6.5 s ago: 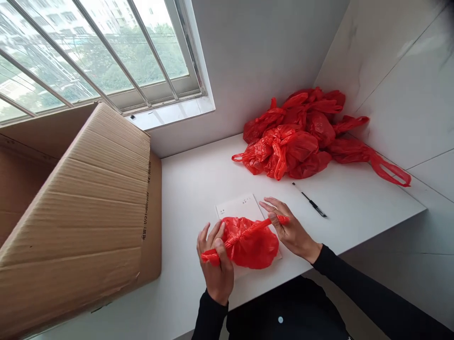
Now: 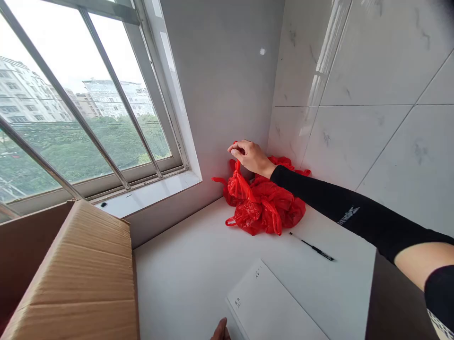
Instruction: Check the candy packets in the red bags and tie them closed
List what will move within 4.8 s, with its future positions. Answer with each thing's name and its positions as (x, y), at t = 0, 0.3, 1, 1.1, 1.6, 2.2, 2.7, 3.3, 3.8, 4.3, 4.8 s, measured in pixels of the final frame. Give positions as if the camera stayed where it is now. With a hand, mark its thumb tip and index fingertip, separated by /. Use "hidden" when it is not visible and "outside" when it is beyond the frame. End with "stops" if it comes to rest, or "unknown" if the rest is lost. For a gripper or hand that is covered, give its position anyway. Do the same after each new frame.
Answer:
red plastic bag of candy: (240, 187) (273, 250) outside outside outside (306, 335) outside outside outside outside (300, 333)
right hand: (234, 150)/(229, 153) (255, 196)/(245, 201) (319, 323)/(307, 304) outside/(294, 310) (310, 284)/(312, 283) (317, 339)/(311, 317) (316, 318)/(308, 308) (322, 289)/(330, 299) outside outside outside

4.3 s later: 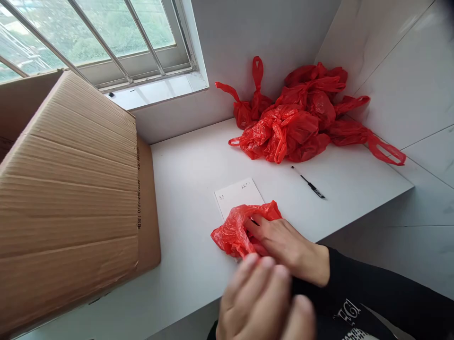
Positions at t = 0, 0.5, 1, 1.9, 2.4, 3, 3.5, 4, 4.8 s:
red plastic bag of candy: (243, 230) (248, 222) (253, 224) (239, 229) (234, 228) (237, 227) (234, 228) (237, 227) (245, 229)
left hand: (272, 275)/(282, 271) (241, 235)/(235, 219) (238, 238)/(239, 224) (225, 239)/(218, 226) (214, 236)/(210, 222) (231, 231)/(228, 229) (220, 233)/(215, 224) unknown
right hand: (255, 242)/(245, 232) (258, 230)/(255, 232) (255, 233)/(243, 221) (251, 227)/(248, 227) (244, 230)/(237, 228) (248, 228)/(241, 222) (241, 225)/(228, 221) (243, 215)/(242, 219) (252, 233)/(250, 233)

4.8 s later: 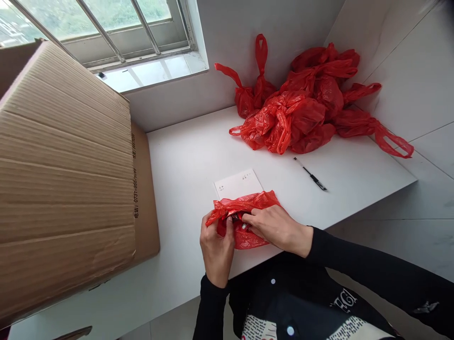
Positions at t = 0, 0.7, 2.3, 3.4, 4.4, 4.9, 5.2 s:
right hand: (252, 224)/(250, 224) (255, 223)/(253, 223) (257, 211)/(260, 214) (261, 225)/(250, 222) (273, 216)/(262, 206) (270, 202)/(273, 205) (262, 202)/(272, 204)

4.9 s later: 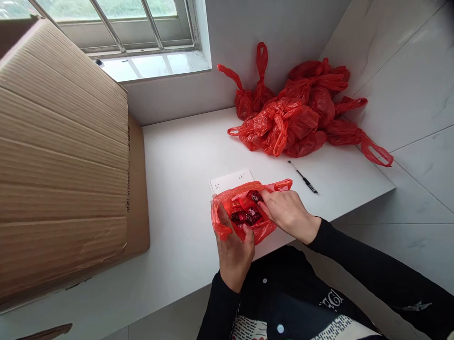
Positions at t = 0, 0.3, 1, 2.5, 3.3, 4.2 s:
red plastic bag of candy: (245, 212) (244, 211) (236, 218) (230, 219) (232, 222) (258, 214)
left hand: (247, 221)/(218, 201) (244, 223)/(217, 203) (241, 233)/(202, 221) (231, 235)/(189, 226) (226, 262)/(233, 263) (210, 227)/(219, 224)
right hand: (265, 201)/(268, 204) (257, 201)/(267, 204) (257, 204)/(263, 209) (252, 222)/(241, 222) (260, 218)/(247, 200) (332, 195)/(331, 183)

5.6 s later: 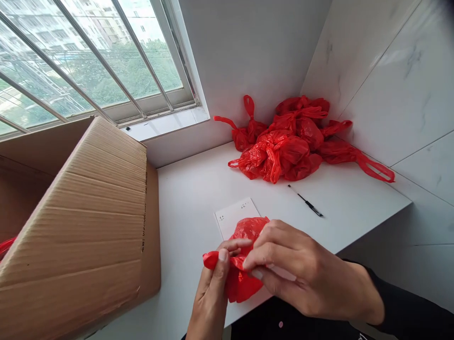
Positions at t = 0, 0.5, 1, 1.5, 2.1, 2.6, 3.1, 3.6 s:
left hand: (226, 256)/(241, 250) (227, 275)/(245, 261) (236, 274)/(235, 254) (224, 290)/(227, 280) (221, 281)/(216, 255) (232, 267)/(234, 274) (246, 248)/(241, 226) (248, 248)/(243, 225)
right hand: (258, 273)/(246, 270) (253, 242)/(237, 243) (253, 242)/(248, 243) (267, 224)/(263, 217) (271, 207)/(266, 207) (260, 223)/(249, 223) (250, 240)/(239, 224) (251, 241)/(241, 223)

